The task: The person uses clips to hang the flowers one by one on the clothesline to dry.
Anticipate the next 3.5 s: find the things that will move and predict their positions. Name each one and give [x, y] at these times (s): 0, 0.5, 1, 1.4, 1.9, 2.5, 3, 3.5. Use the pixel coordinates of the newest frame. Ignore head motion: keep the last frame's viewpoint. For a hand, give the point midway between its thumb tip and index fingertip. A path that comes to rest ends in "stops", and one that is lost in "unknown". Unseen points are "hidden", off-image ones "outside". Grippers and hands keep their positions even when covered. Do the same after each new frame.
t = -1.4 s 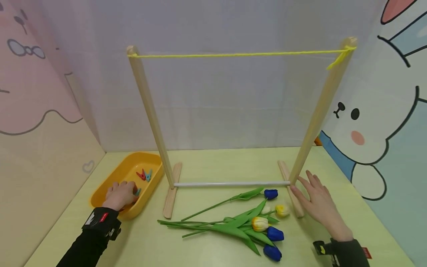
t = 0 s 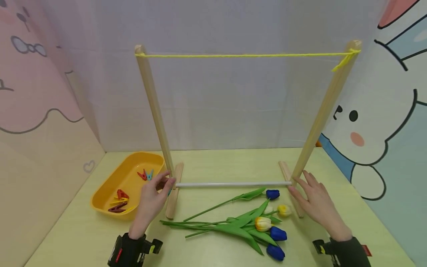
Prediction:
light blue clothes clip: hidden [174, 187] [174, 186] [175, 184] [174, 184] [170, 185] [168, 177] [165, 155]
blue artificial tulip: [236, 198] [236, 198] [236, 198] [229, 201] [226, 203] [226, 196] [220, 181] [216, 163]
left hand: [173, 176] [177, 180] [176, 179] [175, 179] [175, 179] [168, 174] [163, 171] [157, 152]
right hand: [291, 183] [255, 187] [230, 197] [224, 201] [223, 207] [223, 198] [216, 185] [209, 164]

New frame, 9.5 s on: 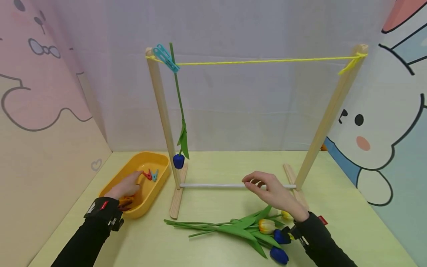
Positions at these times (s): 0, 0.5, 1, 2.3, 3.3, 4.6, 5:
red clothes clip: [148, 174] [147, 175] [148, 178] [145, 171] hidden [196, 185] [198, 188]
left hand: [141, 180] [146, 181] [149, 181] [146, 172] unknown
right hand: [244, 185] [243, 185] [242, 186] [241, 188] [240, 190] [232, 206] [226, 224]

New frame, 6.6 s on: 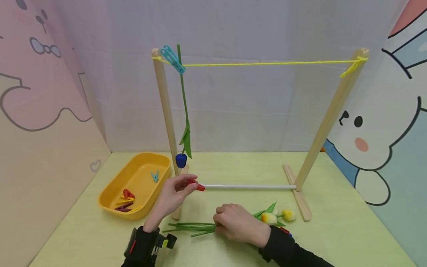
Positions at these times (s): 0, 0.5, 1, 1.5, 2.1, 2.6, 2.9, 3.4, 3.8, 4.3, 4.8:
red clothes clip: [197, 185] [184, 182] [180, 178] [179, 179] [184, 179] [180, 177] [180, 178] [182, 178] [182, 174] [182, 170] [178, 152]
yellow artificial tulip: [223, 222] [223, 217] [226, 198] [213, 172] [207, 150] [205, 139] [203, 132] [202, 129] stops
left hand: [196, 182] [183, 178] [177, 172] stops
right hand: [218, 230] [221, 221] [226, 202] [221, 181] [214, 164] [212, 155] [209, 149] [206, 145] [202, 145] stops

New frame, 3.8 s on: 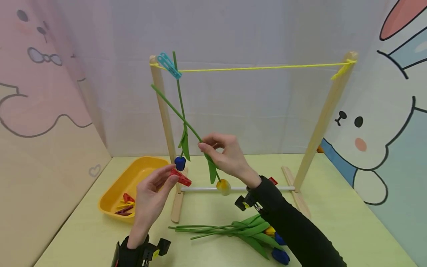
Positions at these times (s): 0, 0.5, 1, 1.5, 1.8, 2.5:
red clothes clip: [180, 177] [180, 172] [175, 154] [167, 124] [166, 108] hidden
yellow artificial tulip: [194, 132] [195, 130] [195, 130] [200, 124] [203, 119] hidden
right hand: [199, 147] [199, 146] [199, 145] [201, 139] [203, 130] unknown

